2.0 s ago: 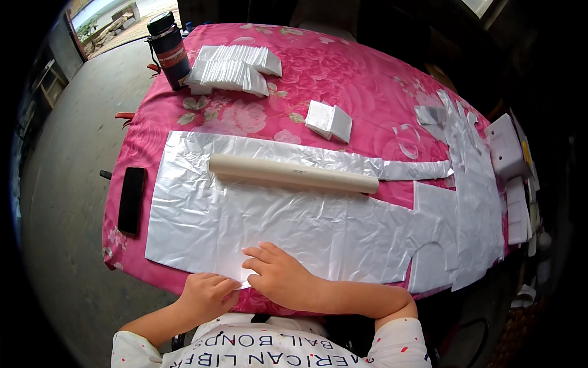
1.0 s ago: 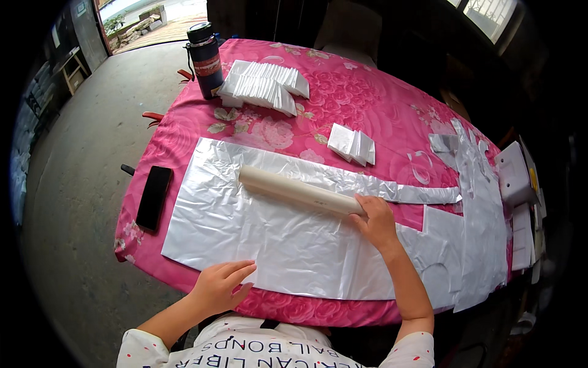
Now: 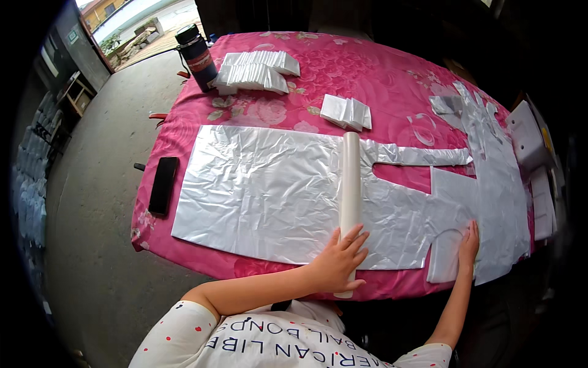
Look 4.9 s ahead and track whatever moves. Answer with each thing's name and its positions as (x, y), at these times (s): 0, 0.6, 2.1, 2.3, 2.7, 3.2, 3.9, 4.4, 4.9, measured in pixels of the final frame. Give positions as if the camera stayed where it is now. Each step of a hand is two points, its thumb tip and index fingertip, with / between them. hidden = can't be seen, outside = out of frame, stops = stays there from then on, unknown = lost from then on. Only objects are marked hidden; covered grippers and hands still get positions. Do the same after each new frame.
cream plastic tube: (350, 212) (352, 212) (358, 222) (356, 222) (356, 222) (356, 222) (356, 222) (348, 227) (242, 206)
thin white plastic bag: (303, 198) (305, 199) (311, 201) (311, 201) (314, 196) (310, 195) (287, 193) (282, 196) (227, 195)
left hand: (362, 281)/(364, 249) (374, 276)/(381, 242) (340, 236)/(349, 208) (342, 238)/(344, 209) (342, 237)/(346, 209) (342, 239)/(345, 211) (331, 190)/(337, 171) (321, 137)/(326, 144) (195, 230)/(198, 217)
right hand: (467, 232)/(471, 220) (430, 232)/(438, 236) (341, 294)/(353, 298) (356, 227)/(364, 238) (394, 145)/(382, 145) (399, 108)/(385, 98) (320, 222)/(316, 198) (349, 249)/(345, 218) (245, 249)/(232, 211)

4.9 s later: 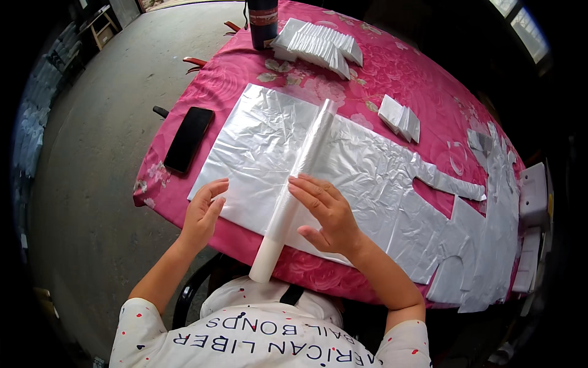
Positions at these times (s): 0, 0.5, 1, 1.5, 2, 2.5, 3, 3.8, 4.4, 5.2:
cream plastic tube: (294, 187) (242, 164) (269, 172) (323, 201) (306, 217) (289, 230) (277, 247) (332, 221) (332, 229) (340, 209)
thin white plastic bag: (280, 170) (250, 151) (280, 150) (332, 185) (313, 210) (305, 218) (342, 205) (345, 195) (341, 199) (339, 226)
left hand: (223, 198)/(229, 183) (231, 242)/(208, 210) (228, 265)/(254, 245) (272, 266)/(298, 268) (267, 257)/(271, 267) (251, 268)/(258, 277) (239, 282)/(245, 280) (313, 252)/(327, 230) (308, 293)/(326, 257) (308, 283)/(331, 271)
right hand: (291, 236)/(286, 191) (220, 169)/(221, 142) (265, 146)/(267, 134) (325, 176)/(322, 164) (351, 169)/(348, 164) (364, 172)/(357, 176) (400, 170)/(398, 173) (384, 152)/(382, 154) (336, 242)/(333, 217) (350, 219)/(348, 191)

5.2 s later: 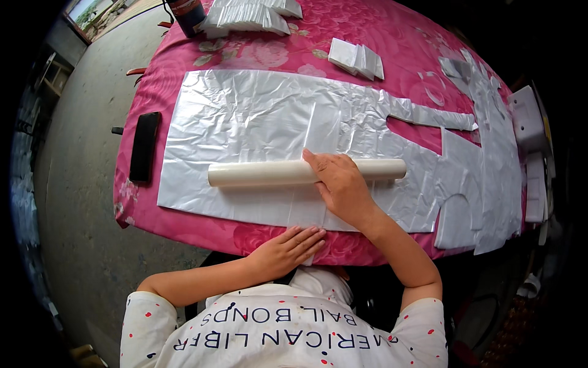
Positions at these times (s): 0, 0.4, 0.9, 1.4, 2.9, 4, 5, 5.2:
cream plastic tube: (308, 171) (322, 115) stops
thin white plastic bag: (316, 189) (314, 184) (315, 194) (323, 201) (316, 199) (321, 180) (222, 257) (229, 257)
left hand: (300, 258)/(320, 240) (297, 263)/(319, 249) (289, 258)/(309, 248) (304, 212)/(305, 178) (297, 234)/(312, 214) (332, 210)/(320, 157) (231, 260)/(237, 261) (232, 265)/(234, 261)
right hand: (322, 180)/(308, 150) (337, 147)/(329, 116) (326, 223)/(309, 207) (329, 202)/(325, 192) (329, 214)/(319, 207) (325, 184)/(332, 194) (210, 255)/(201, 229) (230, 252)/(219, 240)

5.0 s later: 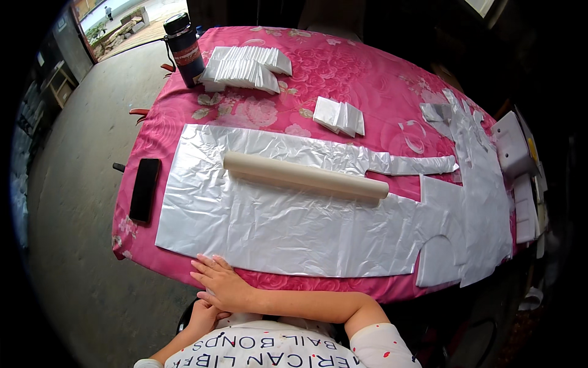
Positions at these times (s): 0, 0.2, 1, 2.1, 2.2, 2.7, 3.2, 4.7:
cream plastic tube: (307, 178) (307, 178) (307, 178) (351, 221) (352, 223) (355, 221) (355, 220) (351, 222)
thin white plastic bag: (213, 296) (220, 296) (363, 118) stops
thin white plastic bag: (285, 210) (285, 210) (285, 210) (299, 202) (300, 202) (323, 214) (278, 209) (299, 211)
left hand: (221, 300)/(227, 301) (222, 304)/(224, 301) (235, 285)/(237, 274) (351, 269)/(360, 231) (352, 270)/(362, 233) (319, 242)/(320, 240) (226, 219)/(227, 214) (228, 200)/(225, 206)
right hand: (202, 293)/(194, 270) (221, 292)/(211, 281) (356, 124)/(369, 117) (449, 232)/(452, 226) (450, 234)/(452, 231) (327, 286)/(333, 268) (330, 287)/(349, 271) (471, 257)/(473, 254)

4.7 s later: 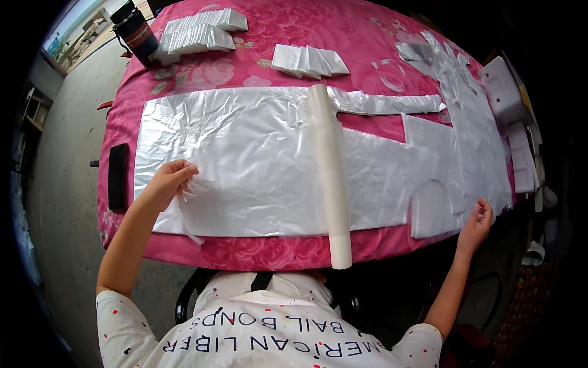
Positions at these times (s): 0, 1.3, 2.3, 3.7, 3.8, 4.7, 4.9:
cream plastic tube: (332, 172) (333, 178) (332, 177) (332, 177) (333, 178) (206, 180) (182, 179)
thin white plastic bag: (271, 166) (273, 158) (277, 156) (253, 160) (252, 160) (187, 169) (183, 162)
left hand: (196, 167)/(195, 173) (319, 201)/(320, 167) (320, 202)/(319, 169) (298, 93)/(310, 108) (298, 94)/(308, 107) (158, 243)/(165, 233) (166, 251)/(159, 232)
right hand: (470, 206)/(472, 203) (329, 260)/(343, 260) (466, 105)/(462, 92) (346, 200)/(344, 172) (344, 202)/(340, 173) (213, 195)/(194, 168) (159, 193)/(152, 174)

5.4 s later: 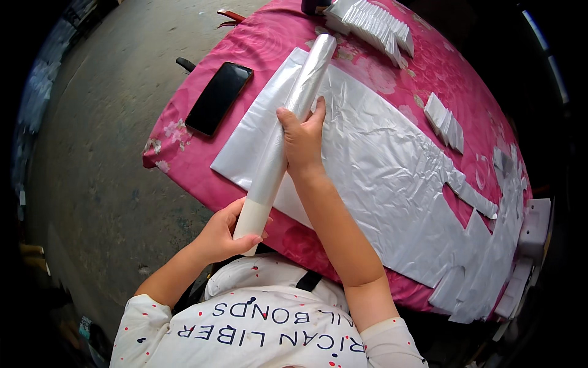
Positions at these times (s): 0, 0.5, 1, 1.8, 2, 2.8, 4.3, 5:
cream plastic tube: (283, 143) (366, 171) (357, 190) (304, 209) (302, 208) (277, 253) (435, 188) (387, 145)
thin white plastic bag: (292, 120) (388, 157) (376, 181) (328, 203) (326, 202) (412, 197) (366, 191) (358, 199)
left hand: (263, 241)/(263, 204) (314, 266)/(329, 249) (315, 221)/(322, 239) (266, 250)/(261, 255) (263, 252)/(260, 255) (228, 276)/(232, 262) (327, 278)/(354, 245) (308, 270)/(344, 255)
right hand: (281, 109)/(304, 95) (387, 151)/(372, 127) (357, 191)/(356, 173) (412, 168)/(404, 163) (391, 160)/(382, 161) (466, 177)/(464, 179) (433, 207)/(446, 186) (396, 161)/(398, 138)

